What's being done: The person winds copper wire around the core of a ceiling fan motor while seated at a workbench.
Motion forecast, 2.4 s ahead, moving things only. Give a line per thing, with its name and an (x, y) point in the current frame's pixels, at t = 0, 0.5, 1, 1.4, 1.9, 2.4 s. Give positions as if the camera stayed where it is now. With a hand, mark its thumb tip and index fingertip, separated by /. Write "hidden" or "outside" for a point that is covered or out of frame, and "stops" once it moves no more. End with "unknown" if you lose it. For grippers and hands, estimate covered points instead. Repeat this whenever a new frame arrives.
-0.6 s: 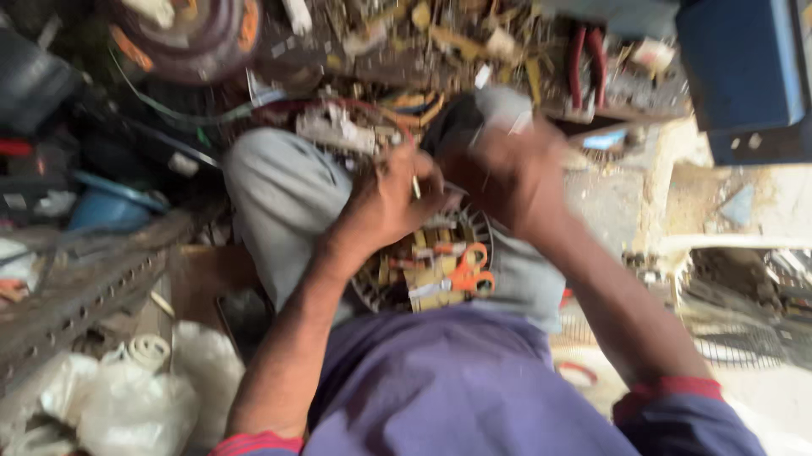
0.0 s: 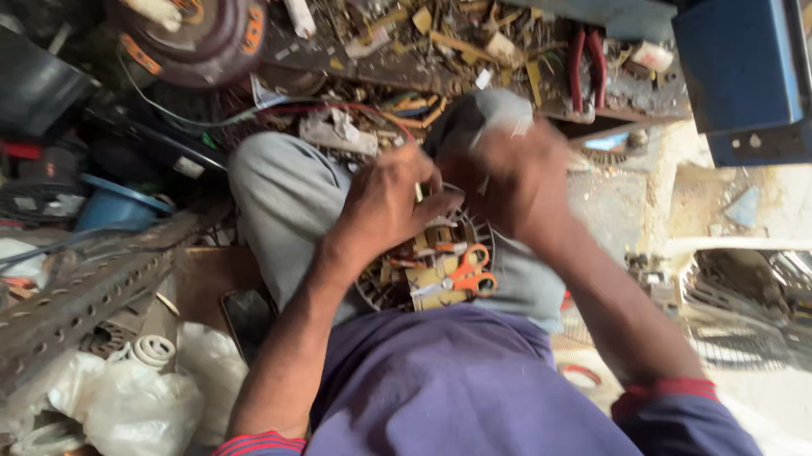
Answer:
left hand: (444, 195)/(433, 185) (446, 216)/(445, 205) (454, 255)/(461, 233) (440, 226)/(440, 209) (438, 199)/(431, 190) (447, 192)/(440, 182)
right hand: (459, 194)/(457, 182) (459, 176)/(454, 165) (476, 196)/(478, 189) (478, 280)/(480, 274) (460, 230)/(469, 222) (455, 187)/(455, 176)

